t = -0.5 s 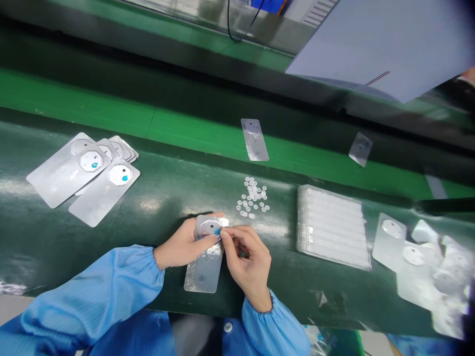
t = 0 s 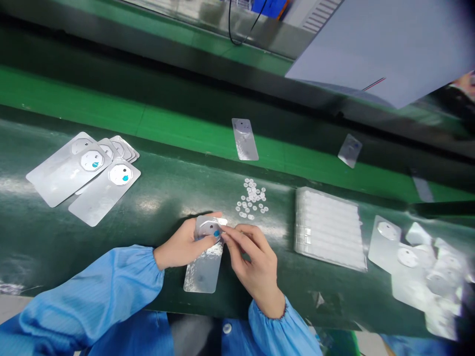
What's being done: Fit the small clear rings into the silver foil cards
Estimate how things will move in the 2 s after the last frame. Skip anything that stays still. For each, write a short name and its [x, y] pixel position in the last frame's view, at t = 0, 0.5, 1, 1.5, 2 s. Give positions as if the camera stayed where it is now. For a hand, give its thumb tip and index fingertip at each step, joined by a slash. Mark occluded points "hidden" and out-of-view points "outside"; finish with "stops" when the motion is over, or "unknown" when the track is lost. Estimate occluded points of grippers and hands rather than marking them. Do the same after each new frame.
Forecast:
left hand: [221, 239]/[223, 216] [228, 236]/[226, 216] [219, 223]/[223, 215] [219, 225]/[225, 217] [220, 227]/[226, 218]
right hand: [229, 237]/[221, 229] [236, 236]/[228, 229] [226, 237]/[219, 226] [223, 237]/[214, 234] [230, 238]/[223, 240]

